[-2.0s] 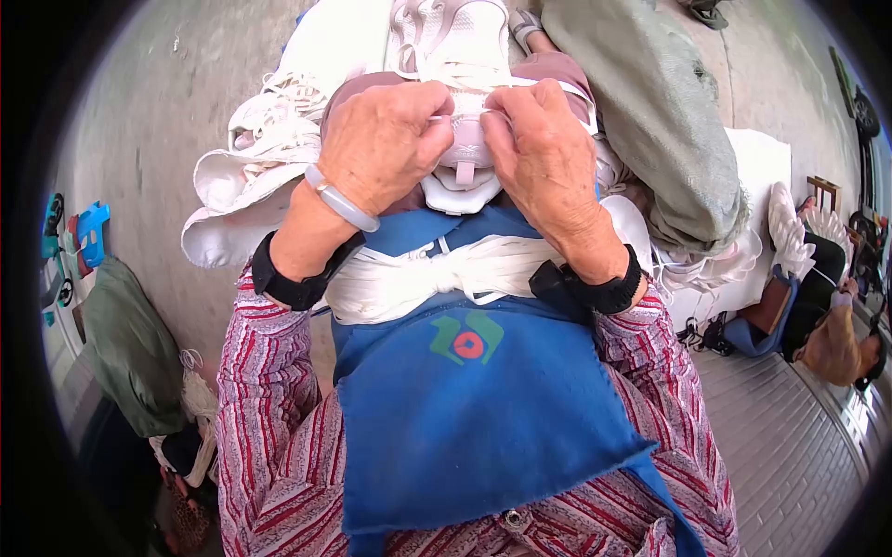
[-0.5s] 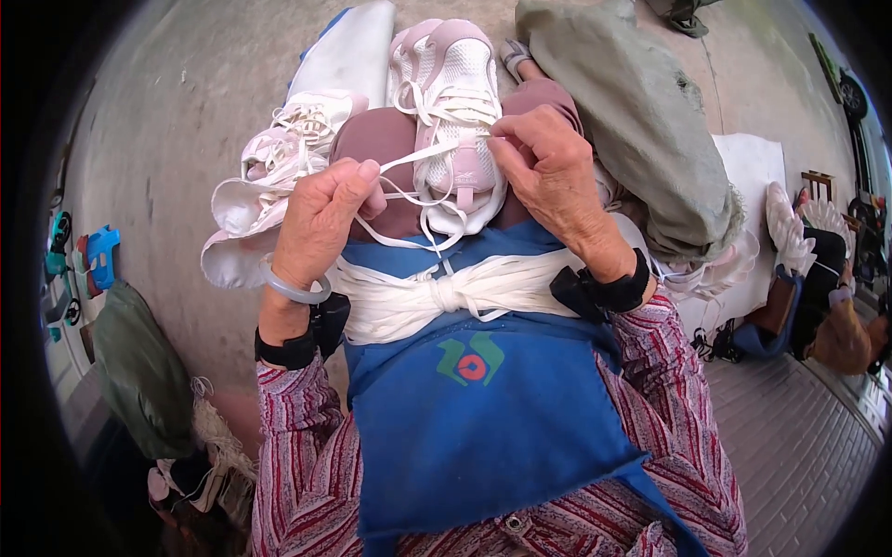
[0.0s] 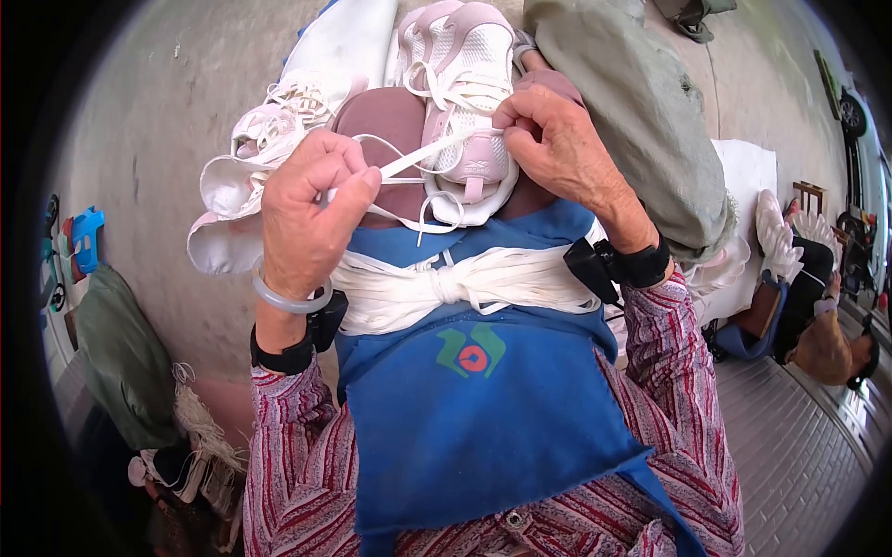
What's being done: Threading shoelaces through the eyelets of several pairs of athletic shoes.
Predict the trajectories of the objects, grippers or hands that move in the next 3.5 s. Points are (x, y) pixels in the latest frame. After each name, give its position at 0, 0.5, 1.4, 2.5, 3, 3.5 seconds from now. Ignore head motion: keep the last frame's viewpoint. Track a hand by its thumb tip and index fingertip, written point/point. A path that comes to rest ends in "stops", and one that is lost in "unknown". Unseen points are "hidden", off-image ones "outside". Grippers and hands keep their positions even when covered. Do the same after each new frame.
flat white shoelace: (422, 155) (462, 210) (422, 179) (548, 133) stops
left hand: (373, 176)/(353, 199) (448, 286)/(425, 296) (349, 250)/(327, 271) (464, 110)/(460, 101) (451, 90)/(439, 107) (454, 99)/(438, 94)
right hand: (515, 133)/(507, 128) (468, 168)/(447, 148) (500, 171)/(498, 170) (824, 252)/(817, 216) (826, 250)/(815, 227) (832, 260)/(825, 245)

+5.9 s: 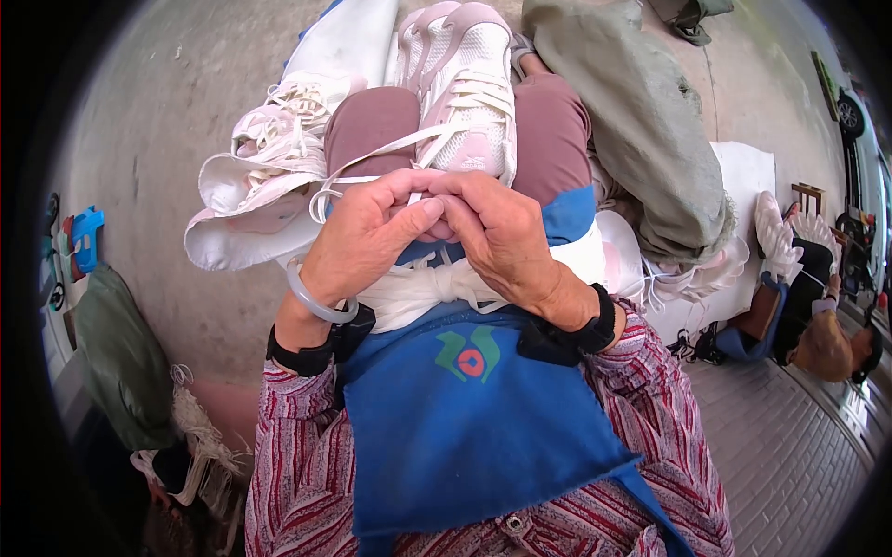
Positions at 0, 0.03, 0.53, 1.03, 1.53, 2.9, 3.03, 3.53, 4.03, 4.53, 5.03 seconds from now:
flat white shoelace: (411, 141) (412, 140) (410, 148) (420, 137) (425, 136) (474, 106) (475, 103) (478, 104) (475, 101) (469, 102) (465, 101)
left hand: (435, 203)/(451, 184) (441, 204)/(456, 186) (437, 207)/(438, 220) (370, 143)/(379, 149) (397, 154)/(398, 159) (443, 136)/(442, 123) (451, 128)/(450, 114) (445, 129)/(445, 119) (445, 128)/(446, 120) (422, 141)/(449, 131) (427, 146)/(450, 135)
right hand: (442, 199)/(433, 183) (445, 197)/(434, 180) (488, 193)/(482, 178) (504, 180)/(471, 184) (491, 158)/(466, 185) (481, 195)/(477, 227) (489, 191)/(503, 216) (504, 133)/(503, 125) (489, 140)/(494, 132) (497, 192)/(504, 184) (498, 161)/(482, 196)

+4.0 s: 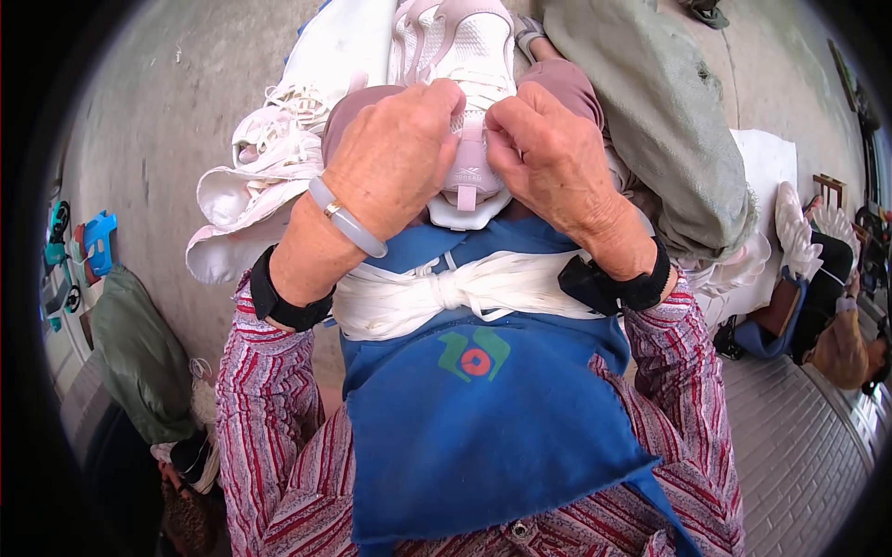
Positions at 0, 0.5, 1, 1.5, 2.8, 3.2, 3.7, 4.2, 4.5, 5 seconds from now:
flat white shoelace: (475, 97) (469, 99) (465, 97) (424, 134) (400, 142) (451, 108) (461, 105) (466, 99) stops
left hand: (444, 128)/(445, 119) (420, 142)/(447, 132) (426, 148)/(449, 135) (365, 131)/(388, 101) (334, 133)/(350, 113) (432, 141)/(430, 138) (439, 146)/(434, 140) (443, 136)/(438, 130) (450, 138)/(450, 128) (445, 136)/(444, 123)
right hand: (492, 139)/(498, 130) (502, 196)/(510, 186) (503, 161)/(486, 200) (492, 171)/(482, 216) (489, 170)/(482, 218) (485, 172)/(481, 220) (477, 175)/(466, 210) (480, 173)/(471, 210) (480, 172)/(476, 220) (479, 171)/(475, 220)

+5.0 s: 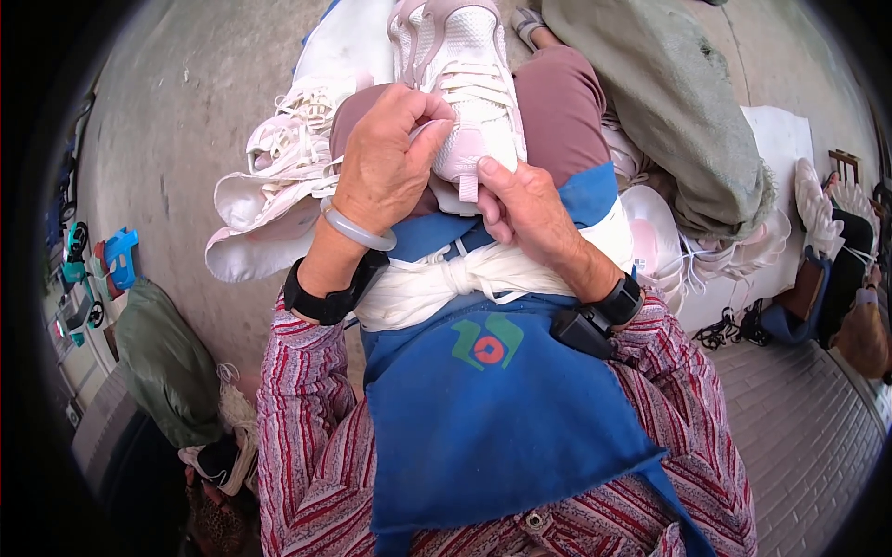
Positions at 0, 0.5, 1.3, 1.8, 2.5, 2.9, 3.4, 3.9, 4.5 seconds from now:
flat white shoelace: (466, 92) (458, 87) (421, 130) (417, 129) (435, 123) (525, 112) (523, 113) (448, 125) (458, 122)
left hand: (445, 126)/(443, 115) (446, 120)/(437, 107) (451, 177)/(470, 173) (446, 118)/(477, 130) (461, 141)/(482, 141) (464, 143)/(484, 148) (464, 214)/(471, 234) (426, 140)/(423, 128) (432, 136)/(426, 130)
right hand: (481, 159)/(482, 207) (481, 160)/(480, 206) (503, 135)/(502, 130) (494, 129)/(491, 114) (607, 81)/(588, 70) (814, 163)/(813, 174) (736, 139)/(730, 140) (463, 103)/(476, 101) (483, 96)/(492, 100)

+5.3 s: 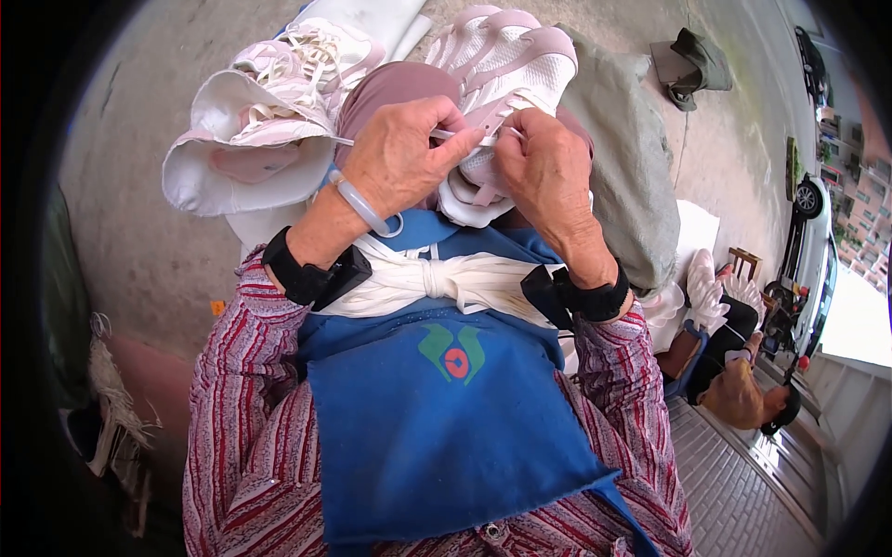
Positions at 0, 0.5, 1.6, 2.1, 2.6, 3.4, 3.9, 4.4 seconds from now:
flat white shoelace: (488, 138) (471, 138) (525, 148) (530, 154) (533, 156) (524, 157) (509, 143) (488, 133)
left hand: (474, 134)/(455, 131) (486, 146)/(455, 133) (489, 135)/(500, 125) (492, 120)/(500, 116) (491, 134)/(473, 129) (488, 139)/(486, 126) (439, 152)/(433, 139) (399, 90)/(392, 85)
right hand: (503, 131)/(512, 131) (506, 134)/(507, 130) (559, 191)/(562, 169) (558, 188)/(572, 181) (548, 176)/(564, 149) (634, 234)/(629, 232) (554, 174)/(569, 154) (548, 172)/(550, 165)

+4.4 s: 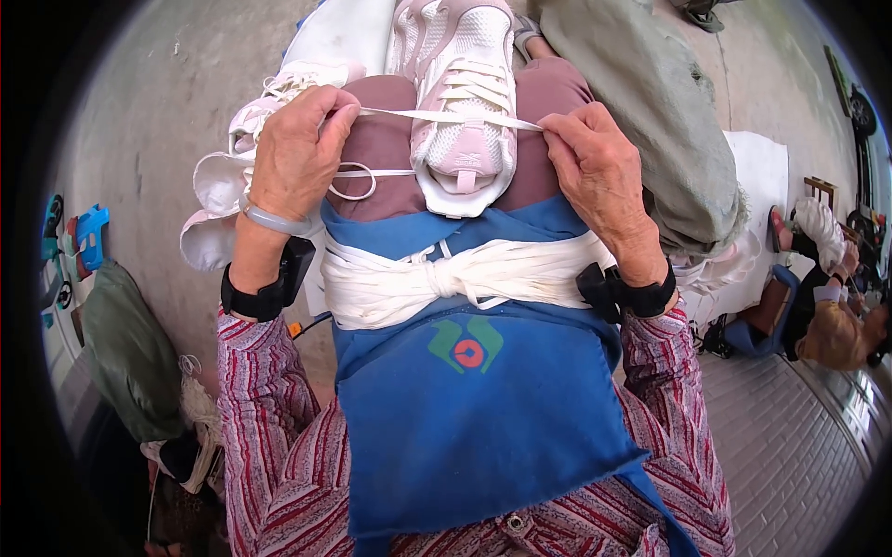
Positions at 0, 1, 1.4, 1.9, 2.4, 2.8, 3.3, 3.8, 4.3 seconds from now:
flat white shoelace: (460, 117) (442, 113) (472, 115) (467, 114) (457, 115) (471, 101) (470, 84) (474, 79) (468, 110)
left hand: (353, 110)/(349, 107) (404, 122)/(416, 112) (412, 112)/(410, 103) (410, 110)/(407, 104) (421, 149)/(409, 102) (410, 113)/(420, 87) (424, 118)/(446, 100) (438, 113)/(448, 105) (578, 366)/(613, 369)
right hand: (546, 136)/(546, 127) (474, 161)/(460, 144) (553, 155)/(533, 125) (530, 133)/(523, 116) (513, 129)/(508, 113) (505, 142)/(535, 114) (518, 135)/(522, 105) (506, 126)/(510, 125) (484, 200)/(472, 203)

